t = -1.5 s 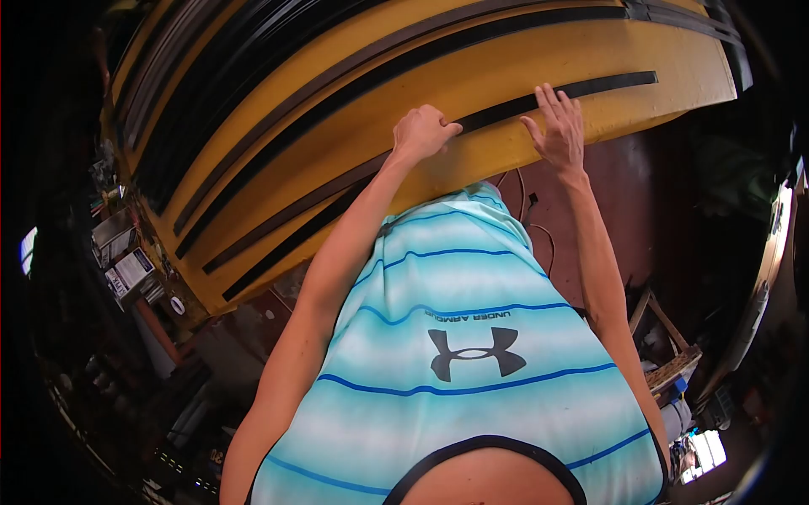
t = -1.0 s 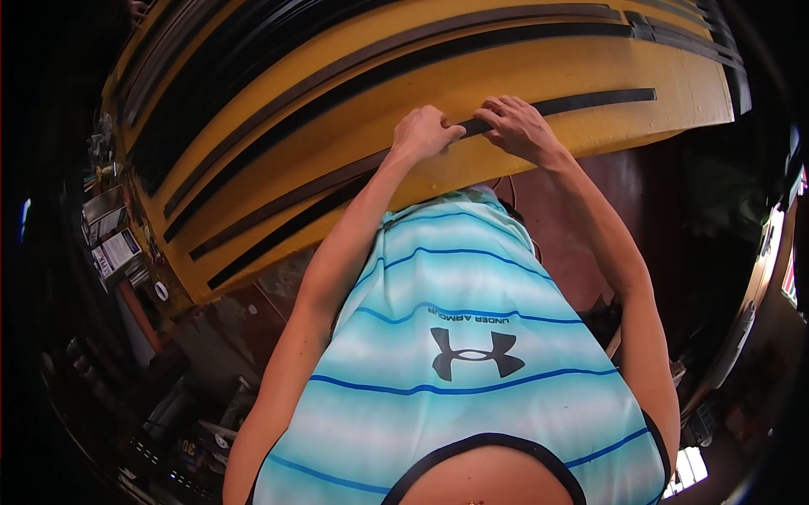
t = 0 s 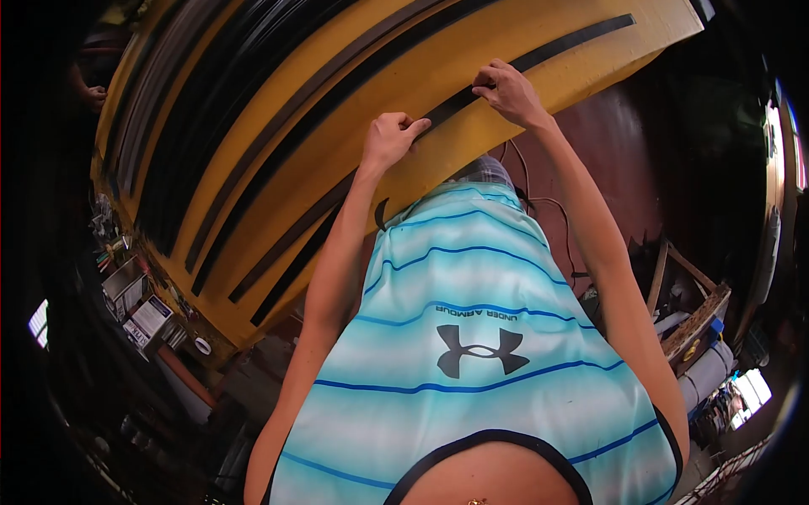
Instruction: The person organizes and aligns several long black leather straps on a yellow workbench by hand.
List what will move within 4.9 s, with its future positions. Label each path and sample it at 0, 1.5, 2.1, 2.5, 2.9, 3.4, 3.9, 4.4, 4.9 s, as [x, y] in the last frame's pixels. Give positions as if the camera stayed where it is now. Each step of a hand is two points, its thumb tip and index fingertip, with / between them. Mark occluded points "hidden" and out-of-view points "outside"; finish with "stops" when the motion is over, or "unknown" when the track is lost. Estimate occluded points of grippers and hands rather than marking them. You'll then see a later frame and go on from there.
long black two-layer leather strap: [445, 110] [461, 106] [462, 106] [461, 105] [451, 116] [466, 108] [461, 108] [457, 114] [464, 106]
left hand: [429, 122]/[415, 136] [447, 119]/[429, 134] [444, 120]/[427, 136] [443, 120]/[427, 136] [445, 120]/[433, 135] [455, 116]/[441, 131] [451, 116]/[440, 130] [442, 132]/[434, 136] [451, 117]/[437, 128]
right hand: [477, 90]/[479, 85] [487, 90]/[492, 82] [484, 90]/[490, 83] [485, 91]/[488, 84] [458, 133]/[450, 103] [498, 113]/[492, 85] [486, 107]/[470, 90] [506, 93]/[492, 77] [493, 99]/[491, 89]

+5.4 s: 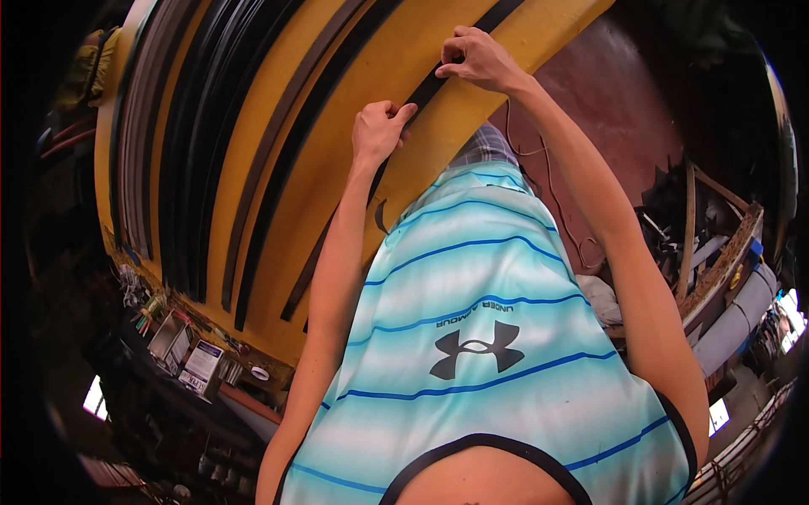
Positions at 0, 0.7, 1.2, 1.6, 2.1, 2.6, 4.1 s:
long black two-layer leather strap: [423, 92] [421, 98] [417, 103] [446, 69] [428, 93] [415, 109] [407, 114]
left hand: [415, 106]/[404, 123] [416, 109]/[404, 129] [414, 112]/[402, 130] [414, 112]/[402, 130] [413, 110]/[406, 127] [411, 112]/[407, 128] [401, 127]/[389, 142]
right hand: [439, 73]/[449, 60] [438, 80]/[439, 71] [428, 90]/[437, 69] [420, 130]/[401, 101] [466, 69]/[451, 35] [430, 107]/[407, 98] [414, 98]/[432, 77]

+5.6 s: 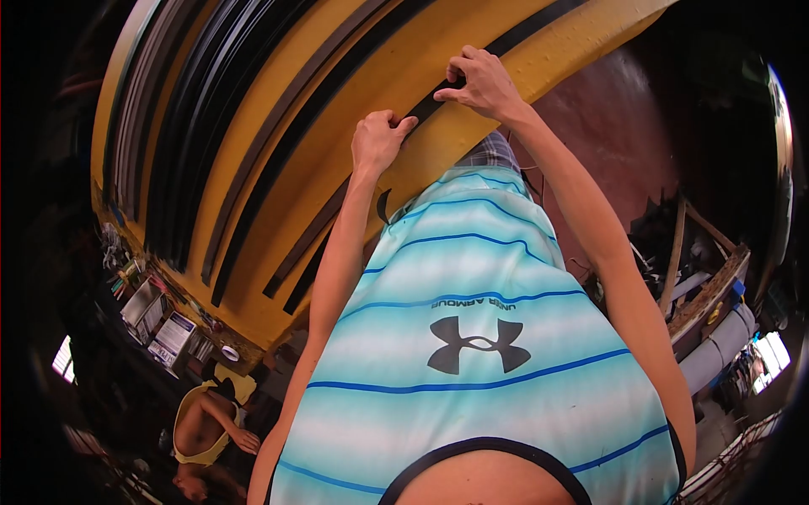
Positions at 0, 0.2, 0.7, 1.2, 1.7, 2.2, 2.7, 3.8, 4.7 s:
left hand: [414, 120]/[400, 135] [415, 118]/[400, 134] [415, 120]/[406, 135] [421, 117]/[410, 130] [396, 138]/[388, 142] [411, 123]/[397, 136] stops
right hand: [436, 96]/[455, 77] [435, 104]/[441, 81] [469, 92]/[457, 58] [441, 117]/[418, 101] [453, 98]/[427, 84] [449, 92]/[442, 77] [438, 94]/[445, 83] [433, 100]/[447, 84] [433, 100]/[444, 82]

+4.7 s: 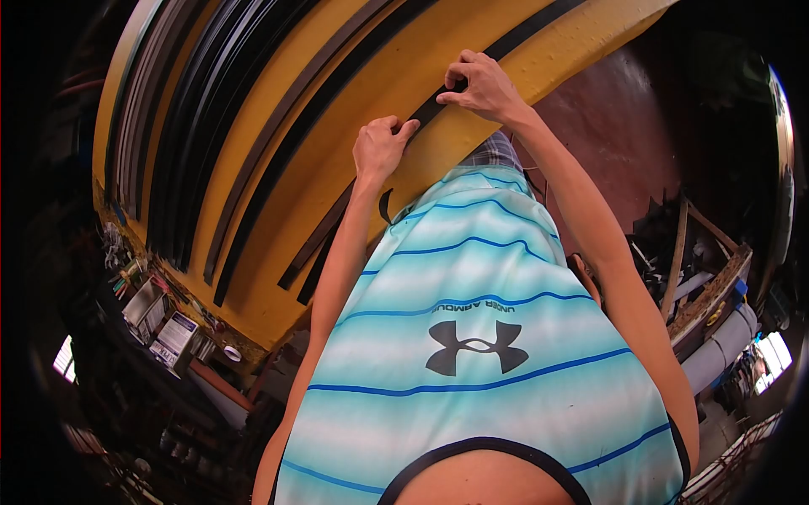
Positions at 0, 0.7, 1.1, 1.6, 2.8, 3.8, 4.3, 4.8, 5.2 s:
long black two-layer leather strap: [429, 110] [452, 88] [444, 97] [472, 71] [429, 112] [426, 114] [425, 114] [427, 113] [454, 87]
right hand: [441, 99]/[452, 82] [429, 151]/[410, 115] [481, 82]/[473, 50] [437, 118]/[422, 108] [441, 100]/[456, 86] [438, 102]/[452, 87] [438, 102]/[452, 87] [441, 101]/[450, 85] [424, 155]/[403, 115]

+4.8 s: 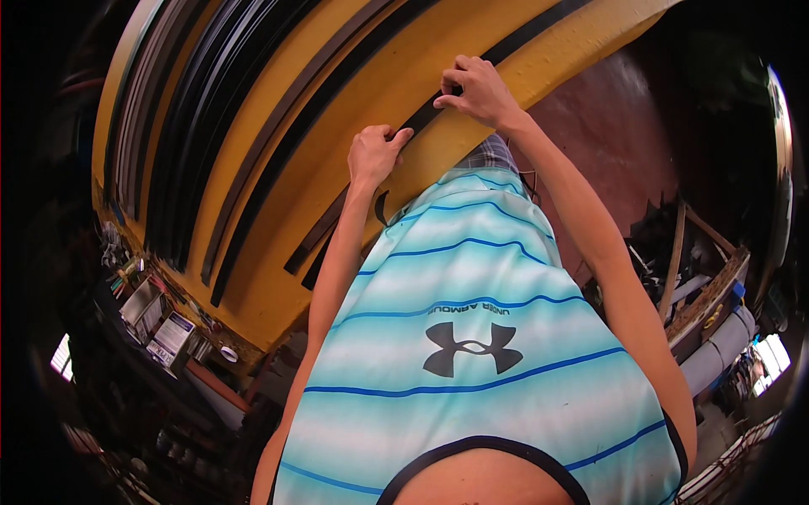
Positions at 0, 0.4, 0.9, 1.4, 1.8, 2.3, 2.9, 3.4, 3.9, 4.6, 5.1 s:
long black two-layer leather strap: [425, 116] [451, 91] [437, 104] [459, 80] [416, 121] [423, 108] [416, 117] [411, 124] stops
left hand: [410, 130]/[398, 152] [409, 130]/[400, 150] [412, 128]/[403, 146] [405, 142]/[385, 155] [394, 169]/[371, 164] [396, 161]/[373, 154] [386, 145]/[379, 152] [386, 146]/[378, 159] stops
right hand: [438, 104]/[447, 88] [421, 157]/[402, 118] [457, 106]/[442, 76] [423, 127]/[410, 117] [439, 109]/[418, 104] [450, 91]/[430, 88] [435, 109]/[435, 96] [424, 108]/[435, 93] stops

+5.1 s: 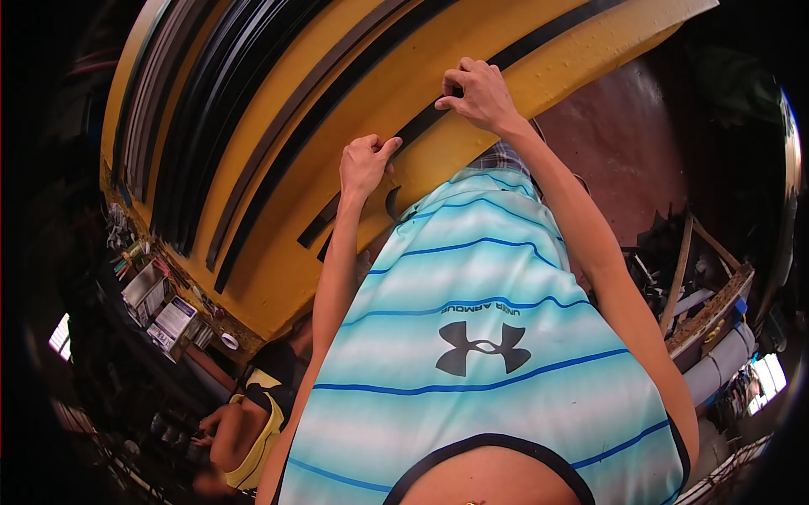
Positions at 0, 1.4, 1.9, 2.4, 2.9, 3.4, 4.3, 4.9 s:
long black two-layer leather strap: [425, 120] [457, 92] [419, 125] [438, 102] [418, 119] [412, 124] stops
left hand: [399, 140]/[388, 157] [401, 140]/[392, 157] [395, 149]/[389, 162] [384, 150]/[373, 161] stops
right hand: [438, 106]/[450, 91] [421, 142]/[401, 127] [439, 124]/[419, 111] [465, 96]/[446, 81] [427, 115]/[434, 105] [421, 116]/[435, 104] stops

